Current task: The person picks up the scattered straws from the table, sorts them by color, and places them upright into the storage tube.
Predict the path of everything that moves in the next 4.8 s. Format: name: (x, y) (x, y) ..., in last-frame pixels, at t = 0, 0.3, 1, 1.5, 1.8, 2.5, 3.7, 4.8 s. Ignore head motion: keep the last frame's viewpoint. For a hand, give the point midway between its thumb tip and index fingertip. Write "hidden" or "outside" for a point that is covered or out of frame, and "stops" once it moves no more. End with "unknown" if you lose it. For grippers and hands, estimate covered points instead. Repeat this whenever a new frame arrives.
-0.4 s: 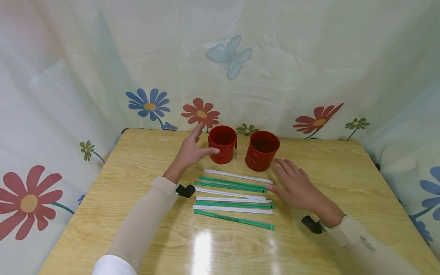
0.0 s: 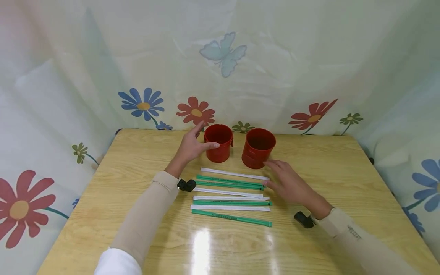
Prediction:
white paper-wrapped straw: (234, 174) (234, 174) (233, 175) (234, 178) (239, 178) (238, 159) (243, 118) (231, 98)
right hand: (272, 172) (272, 173) (267, 179) (270, 184) (277, 186) (269, 181) (249, 153) (240, 133)

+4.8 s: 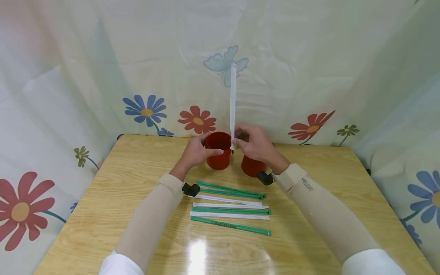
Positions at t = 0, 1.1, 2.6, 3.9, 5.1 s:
white paper-wrapped straw: (233, 106) (218, 113) (207, 134) stops
right hand: (241, 139) (231, 137) (231, 152) (259, 201) (259, 206)

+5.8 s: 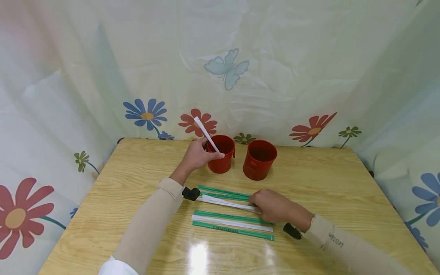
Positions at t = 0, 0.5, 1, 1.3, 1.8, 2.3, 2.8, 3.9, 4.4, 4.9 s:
white paper-wrapped straw: (232, 204) (232, 196) (232, 156) (227, 136) (216, 115) (214, 114) (215, 119) (212, 123) (213, 125) (211, 128)
right hand: (266, 210) (270, 206) (256, 185) (245, 167) (232, 145) (229, 141) (230, 142) (227, 143) (226, 143) (228, 148)

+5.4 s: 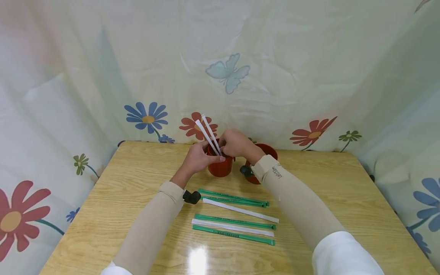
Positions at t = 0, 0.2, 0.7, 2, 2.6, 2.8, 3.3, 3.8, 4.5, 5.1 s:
white paper-wrapped straw: (241, 210) (241, 210) (241, 210) (241, 210) (239, 213) (238, 217) (238, 212) (237, 187) (233, 140) (223, 119)
right hand: (230, 150) (229, 149) (230, 156) (265, 208) (272, 217) (272, 219) (271, 219) (264, 207) (246, 164) (234, 142)

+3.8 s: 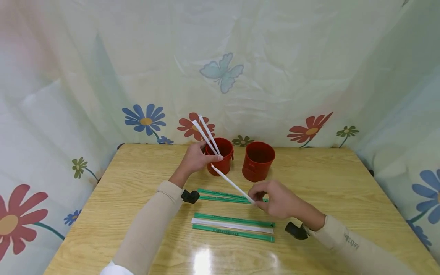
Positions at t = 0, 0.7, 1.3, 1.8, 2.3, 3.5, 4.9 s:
white paper-wrapped straw: (234, 186) (229, 138) (219, 118) (216, 123) (212, 124) (208, 136) (208, 136)
white paper-wrapped straw: (232, 226) (232, 226) (232, 226) (232, 226) (232, 226) (232, 226) (229, 215)
right hand: (261, 204) (242, 162) (230, 141) (229, 142) (227, 144) (253, 211) (265, 222)

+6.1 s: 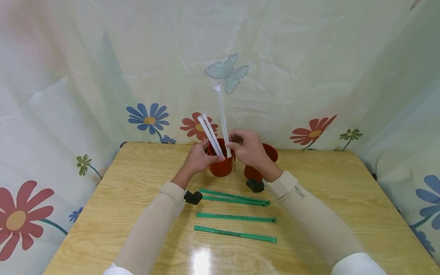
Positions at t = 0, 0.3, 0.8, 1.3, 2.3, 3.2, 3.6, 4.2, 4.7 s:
white paper-wrapped straw: (223, 122) (216, 128) (205, 131) (203, 140) stops
green paper-wrapped straw: (235, 234) (235, 234) (235, 234) (235, 234) (235, 234) (242, 244) (261, 202) (289, 135) (282, 126)
left hand: (230, 147) (230, 148) (229, 146) (231, 145) (224, 155) (268, 150) (270, 150) stops
right hand: (236, 144) (229, 146) (226, 153) (231, 152) (260, 231) (280, 245) (283, 220) (290, 159) (282, 146)

